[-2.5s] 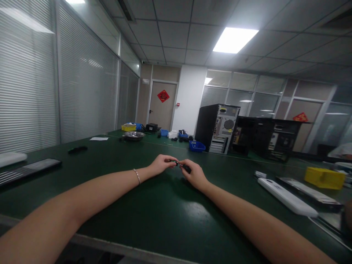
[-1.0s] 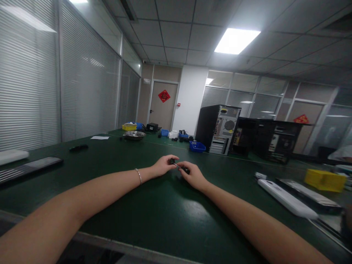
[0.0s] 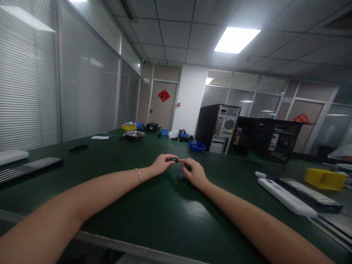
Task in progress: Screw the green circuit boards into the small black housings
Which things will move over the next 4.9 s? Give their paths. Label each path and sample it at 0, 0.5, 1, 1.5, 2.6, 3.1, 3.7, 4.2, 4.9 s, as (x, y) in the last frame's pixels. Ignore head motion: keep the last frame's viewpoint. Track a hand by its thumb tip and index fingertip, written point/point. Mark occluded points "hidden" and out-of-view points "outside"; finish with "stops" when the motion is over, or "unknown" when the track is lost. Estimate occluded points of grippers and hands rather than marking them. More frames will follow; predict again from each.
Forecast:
small black housing with green circuit board: (174, 160) (174, 161) (174, 162) hidden (178, 173) (173, 173) (172, 167) (177, 167) (178, 165)
right hand: (181, 166)/(179, 162) (181, 166)/(180, 163) (181, 167)/(180, 164) (181, 166)/(180, 163) (181, 165)/(180, 162) (182, 168)/(180, 165) (181, 176)/(180, 175) (180, 168)/(179, 165) (180, 168)/(179, 164)

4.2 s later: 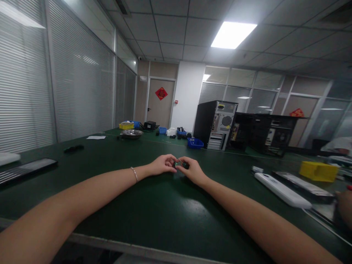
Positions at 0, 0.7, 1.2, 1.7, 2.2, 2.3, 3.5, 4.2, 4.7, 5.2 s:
small black housing with green circuit board: (174, 164) (176, 163) (175, 163) (176, 164) (175, 162) (175, 162) (172, 155) hidden hidden hidden
left hand: (176, 166)/(179, 163) (177, 164)/(179, 163) (177, 163)/(179, 162) (177, 164)/(179, 162) (176, 162)/(179, 161) (176, 162)/(179, 161) (173, 155)/(175, 154) (144, 141)/(145, 140) (170, 159)/(172, 158) (172, 163)/(173, 161)

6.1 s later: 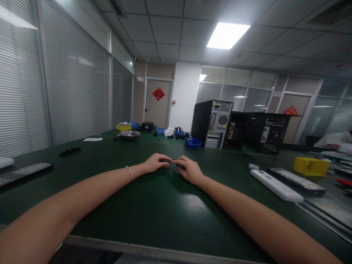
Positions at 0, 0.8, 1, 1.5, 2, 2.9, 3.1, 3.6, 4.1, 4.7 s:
small black-handled screwdriver: (180, 166) (181, 165) (181, 165) (180, 163) (178, 158) (178, 164) stops
left hand: (170, 165)/(172, 162) (171, 162)/(173, 161) (171, 161)/(173, 160) (173, 158)/(176, 158) (172, 159)/(173, 153) (168, 159)/(169, 159) (168, 159)/(170, 159) stops
right hand: (176, 168)/(174, 163) (176, 167)/(174, 162) (176, 166)/(174, 161) (174, 164)/(172, 161) (173, 160)/(172, 157) (173, 165)/(171, 162) stops

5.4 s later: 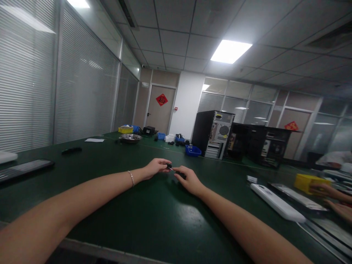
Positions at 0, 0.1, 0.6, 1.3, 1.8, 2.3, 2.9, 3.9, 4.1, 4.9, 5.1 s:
small black-handled screwdriver: (180, 175) (180, 173) (182, 173) (182, 174) (182, 173) (182, 173) (182, 172) (182, 171) (181, 172) (183, 168) (183, 169)
small black housing with green circuit board: (169, 166) (171, 168) (173, 170) (169, 166) (170, 168) (171, 169) (170, 168) (169, 177) (166, 176) (169, 169) (171, 170)
left hand: (170, 163)/(173, 163) (171, 164)/(174, 164) (172, 168)/(175, 166) (170, 166)/(172, 165) (171, 168)/(172, 167) (172, 168)/(173, 167) (172, 166)/(173, 166) (171, 175)/(172, 174) (168, 178)/(169, 176) (170, 172)/(173, 169) (173, 172)/(175, 170)

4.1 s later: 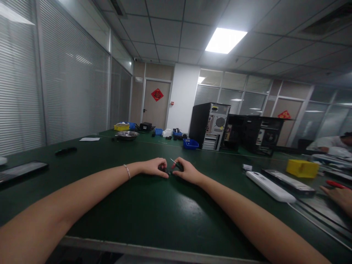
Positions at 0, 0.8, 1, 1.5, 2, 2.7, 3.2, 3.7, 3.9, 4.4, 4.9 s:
small black housing with green circuit board: (164, 169) (167, 163) (169, 164) (170, 163) (172, 164) hidden hidden hidden hidden hidden hidden
small black housing with green circuit board: hidden hidden hidden hidden hidden hidden (150, 149) (162, 158) (163, 160) (164, 161) (164, 163)
left hand: (166, 171)/(167, 169) (168, 165)/(170, 163) (170, 165)/(172, 163) (172, 166)/(175, 164) (173, 161)/(176, 161) (138, 139)/(138, 139) (151, 147)/(152, 147) (165, 160)/(167, 158) (167, 163)/(168, 161) (168, 165)/(169, 163) (168, 166)/(169, 164)
right hand: (173, 170)/(173, 167) (173, 164)/(173, 160) (173, 163)/(173, 159) (174, 162)/(173, 158) (173, 162)/(173, 159) (176, 161)/(177, 158) (175, 163)/(175, 161) (174, 163)/(174, 159) (173, 166)/(172, 162) stops

